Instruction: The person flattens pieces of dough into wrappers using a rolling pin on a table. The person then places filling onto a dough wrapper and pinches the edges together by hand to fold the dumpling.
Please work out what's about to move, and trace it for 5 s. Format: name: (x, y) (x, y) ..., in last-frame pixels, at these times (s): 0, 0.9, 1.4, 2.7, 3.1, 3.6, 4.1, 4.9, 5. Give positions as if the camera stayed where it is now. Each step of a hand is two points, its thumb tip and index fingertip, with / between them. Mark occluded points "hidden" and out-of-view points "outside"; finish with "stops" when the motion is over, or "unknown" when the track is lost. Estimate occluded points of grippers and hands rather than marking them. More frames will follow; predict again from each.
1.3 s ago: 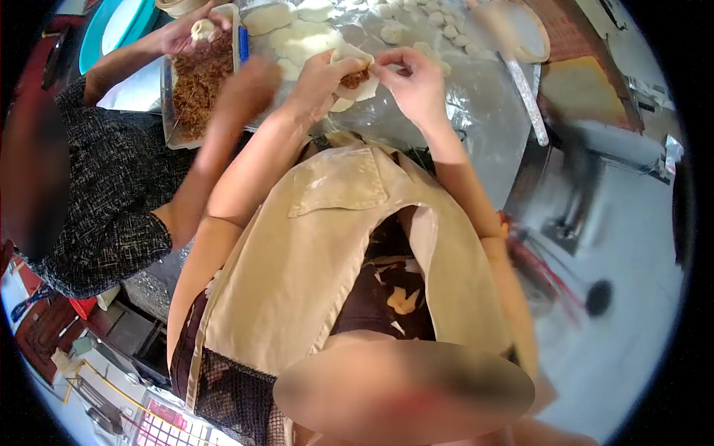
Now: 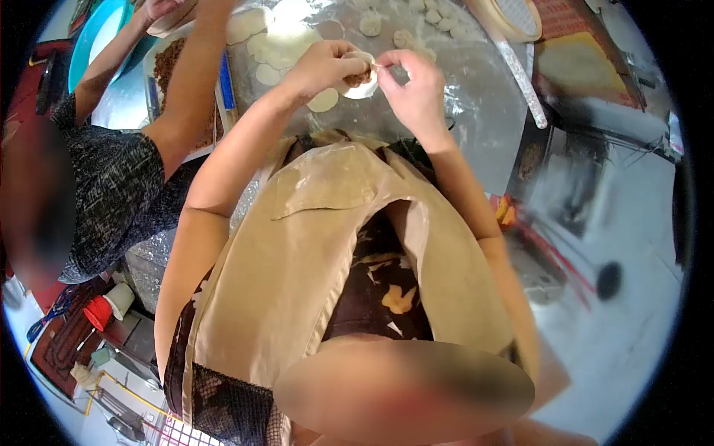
white dough dumpling with brown filling: (358, 76) (364, 67) (361, 75) (368, 65) (361, 69) (359, 66) (360, 66) (361, 57) (360, 60)
left hand: (366, 64)/(365, 67) (364, 61)/(364, 48) (362, 70)/(371, 58) (352, 51)/(378, 48) (357, 61)/(368, 52) (352, 59)/(368, 52) (356, 61)/(373, 60) (355, 54)/(367, 46) (353, 56)/(366, 49)

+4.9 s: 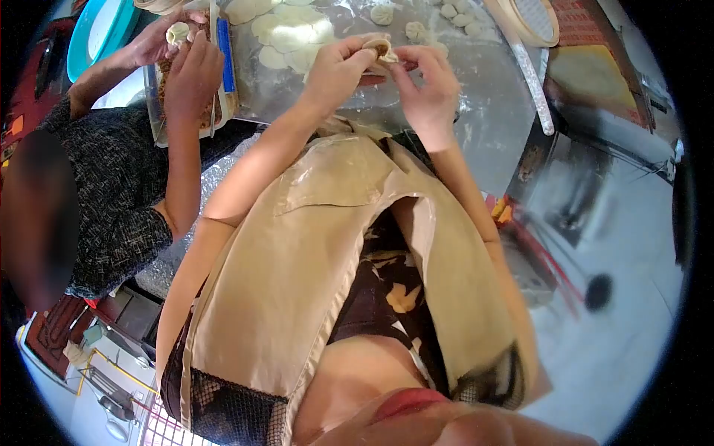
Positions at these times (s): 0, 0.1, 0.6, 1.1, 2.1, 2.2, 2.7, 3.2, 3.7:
white dough dumpling with brown filling: (378, 54) (377, 56) (376, 69) (369, 77) (366, 77) (368, 77) (371, 80) (371, 49) (384, 54)
left hand: (373, 50)/(385, 42) (370, 52)/(383, 45) (372, 53)/(388, 55) (375, 48)/(387, 72) (361, 34)/(387, 69) (366, 37)/(385, 72) (377, 41)/(393, 65) (347, 18)/(390, 36) (362, 20)/(397, 48)
right hand: (397, 66)/(401, 57) (395, 68)/(397, 59) (393, 69)/(389, 63) (388, 74)/(389, 62) (389, 81)/(387, 73) (392, 82)/(388, 73) (391, 77)/(375, 67) (382, 56)/(389, 49) (399, 67)/(405, 61)

